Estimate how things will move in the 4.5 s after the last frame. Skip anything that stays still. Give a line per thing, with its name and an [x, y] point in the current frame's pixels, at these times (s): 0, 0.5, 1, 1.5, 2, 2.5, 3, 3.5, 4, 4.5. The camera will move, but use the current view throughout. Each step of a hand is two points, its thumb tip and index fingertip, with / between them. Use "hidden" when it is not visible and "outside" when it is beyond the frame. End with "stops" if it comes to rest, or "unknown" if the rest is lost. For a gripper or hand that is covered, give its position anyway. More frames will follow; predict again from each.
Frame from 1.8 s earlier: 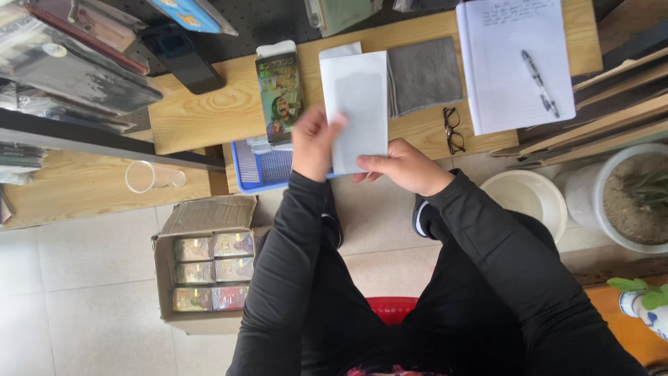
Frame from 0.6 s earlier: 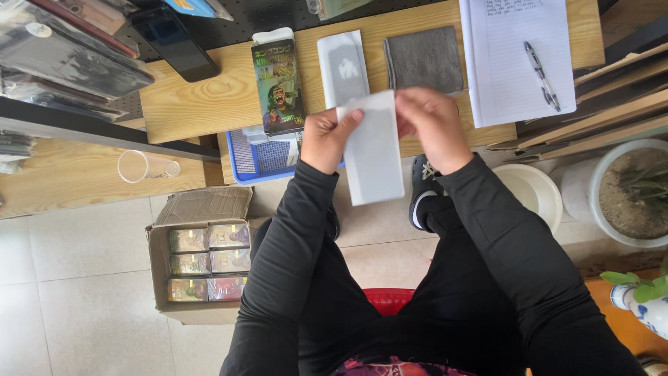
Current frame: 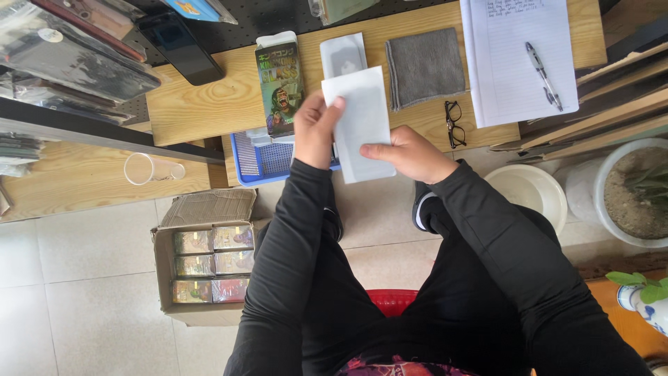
white sleeve with screen protector: [359, 124] [352, 137] [399, 82] [364, 92] [285, 85] [282, 88] [282, 85] [283, 91] stops
white translucent sleeve: [343, 60] [343, 60] [343, 60] [343, 60] [343, 60] [343, 60] [343, 60] [348, 79] [357, 98] [348, 166]
left hand: [339, 93]/[343, 93] [336, 94]/[336, 99] [376, 129]/[373, 129] [358, 108]/[357, 106] [289, 91]/[287, 94] [284, 102]/[271, 92] [309, 105]/[271, 88] [366, 116]/[360, 129] [358, 124]/[355, 133] [337, 135]/[349, 108]
right hand: [358, 146]/[355, 151] [356, 160]/[353, 165] [391, 99]/[381, 106] [370, 137]/[370, 152] [372, 130]/[368, 146] [367, 140]/[368, 151] [368, 142]/[367, 147] [390, 116]/[392, 124] [387, 122]/[390, 124] [366, 166]/[368, 182]

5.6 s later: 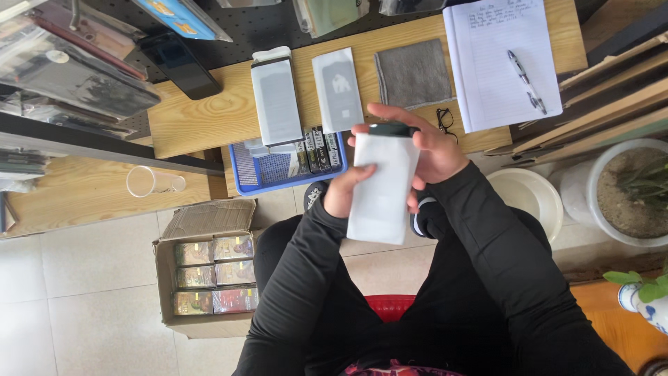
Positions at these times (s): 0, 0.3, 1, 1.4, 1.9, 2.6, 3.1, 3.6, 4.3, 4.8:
white translucent sleeve: [382, 188] [402, 205] [385, 190] [371, 176] [359, 169] [315, 149] [354, 170] [315, 147] [352, 166] [343, 167]
black printed screen protector: [389, 131] [415, 139] [389, 167] [375, 171] [362, 166] [319, 146] [359, 167] [321, 144] [356, 163] [347, 161]
left hand: [373, 161]/[421, 174] [388, 179]/[437, 198] [363, 151]/[417, 159] [346, 139]/[400, 148] [335, 137]/[376, 133] [283, 121]/[328, 112] [333, 137]/[367, 133] [287, 116]/[338, 110] [329, 132]/[371, 127] [317, 134]/[349, 124]
right hand: [417, 136]/[370, 105] [453, 103]/[407, 91] [411, 107]/[382, 114] [401, 120]/[373, 116] [378, 164]/[358, 122] [337, 238]/[310, 205] [377, 168]/[351, 128] [340, 226]/[312, 197] [373, 173]/[358, 122] [350, 200]/[323, 163]

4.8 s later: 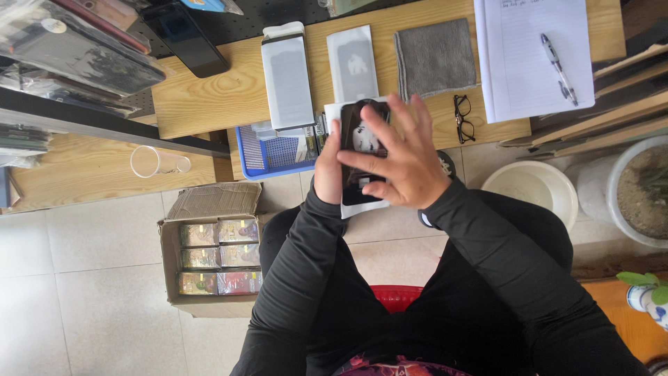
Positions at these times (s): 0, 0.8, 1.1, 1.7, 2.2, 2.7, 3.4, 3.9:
white translucent sleeve: [361, 158] [371, 163] [370, 157] [340, 136] [310, 121] [313, 124] [323, 128] [333, 142]
black printed screen protector: [364, 151] [376, 157] [373, 152] [343, 135] [311, 119] [316, 122] [326, 123] [352, 136]
left hand: [333, 121]/[367, 111] [349, 128]/[393, 124] [343, 123]/[387, 114] [311, 110]/[355, 98] [265, 106]/[298, 79] [269, 105]/[290, 75] [284, 102]/[299, 76] [332, 113]/[335, 80]
right hand: [368, 194]/[340, 153] [405, 146]/[388, 95] [406, 144]/[393, 87] [379, 171]/[359, 120] [373, 207]/[344, 163] [378, 191]/[355, 147] [367, 211]/[346, 166] [377, 205]/[349, 165]

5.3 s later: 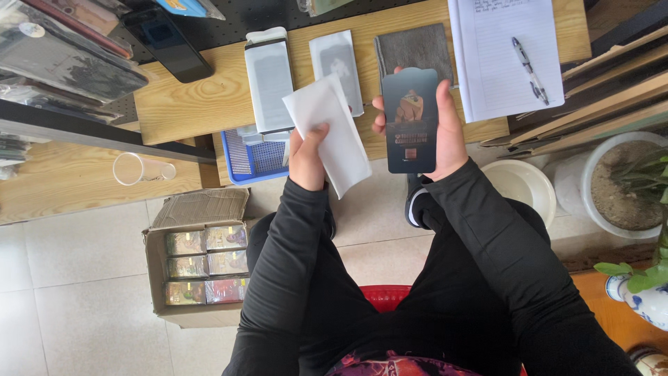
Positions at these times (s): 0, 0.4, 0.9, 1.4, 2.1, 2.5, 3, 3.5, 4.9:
white translucent sleeve: [330, 136] [344, 131] [346, 134] [347, 129] [348, 130] [348, 131] [349, 131] [349, 131] [376, 125]
black printed screen protector: [410, 121] [412, 128] [409, 128] [409, 127] [407, 129] [406, 130] [405, 131] [405, 132] [395, 103]
left hand: [326, 127]/[335, 110] [341, 123]/[344, 127] [346, 124]/[344, 131] [342, 116]/[344, 127] [346, 120]/[344, 129] [348, 121]/[344, 128] [348, 121]/[344, 127] [348, 121]/[344, 127] [373, 136]/[361, 144]
right hand: [446, 81]/[396, 77] [450, 91]/[395, 77] [446, 90]/[393, 77] [444, 87]/[394, 82] [441, 97]/[393, 82] [438, 102]/[394, 82] [435, 102]/[393, 84] [432, 105]/[393, 85] [402, 104]/[405, 82]

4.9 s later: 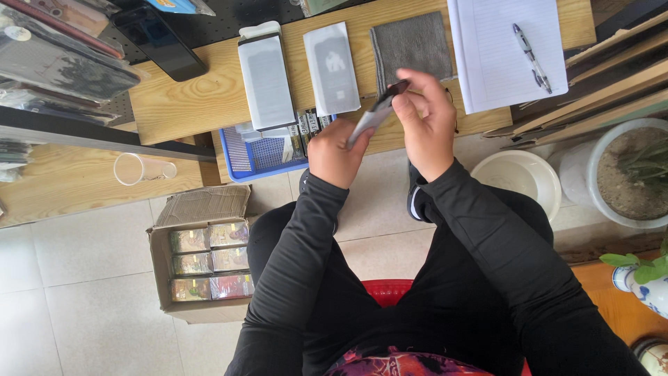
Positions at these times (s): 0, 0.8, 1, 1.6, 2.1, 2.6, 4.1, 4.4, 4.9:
white translucent sleeve: [371, 119] [370, 147] [347, 126] [341, 122] [381, 144] [353, 137] [301, 129] [328, 95] [265, 82]
left hand: [369, 130]/[357, 138] [375, 133]/[366, 128] [346, 112]/[338, 112] [322, 101]/[332, 110] [378, 124]/[370, 132] [326, 106]/[340, 124] [262, 83]/[273, 85] [317, 112]/[295, 84] [263, 100]/[254, 83]
right hand: [396, 97]/[399, 74] [389, 105]/[376, 106] [358, 129]/[356, 123] [334, 163]/[333, 175] [403, 88]/[393, 111] [352, 128]/[358, 152] [334, 162]/[346, 178] [348, 130]/[351, 148] [347, 142]/[345, 149]

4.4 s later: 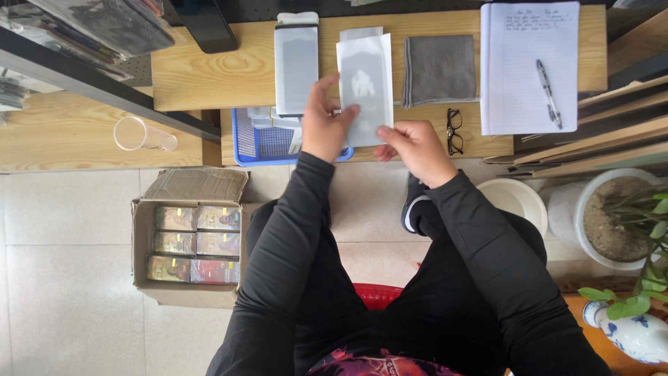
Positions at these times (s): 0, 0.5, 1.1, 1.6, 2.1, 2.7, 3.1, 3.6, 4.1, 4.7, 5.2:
white translucent sleeve: [365, 91] [295, 70] stops
white translucent sleeve: [361, 32] [361, 32] [370, 65] [366, 67] [347, 126] [369, 180] [368, 175] [423, 213] [452, 224] [502, 236] [477, 216]
black printed screen protector: hidden hidden hidden hidden hidden [370, 103] [369, 96] [427, 142] [446, 165] [462, 157] [435, 173]
left hand: [348, 106]/[331, 75] [290, 86]/[285, 68] [320, 94]/[294, 70] [323, 94]/[292, 65] [328, 90]/[355, 81] [350, 138]/[410, 145] [347, 132]/[405, 141] [390, 168]/[423, 181] [410, 172]/[457, 212] [430, 201]/[473, 216] [406, 161]/[462, 181]
right hand: [378, 128]/[377, 146] [373, 140]/[369, 147] [377, 106]/[393, 106] [372, 101]/[389, 104] [377, 149]/[381, 155] [370, 183]/[369, 182] [381, 194]/[381, 188] [472, 149]/[427, 122] [472, 153]/[433, 154] [503, 112]/[456, 106] [494, 112]/[447, 106]

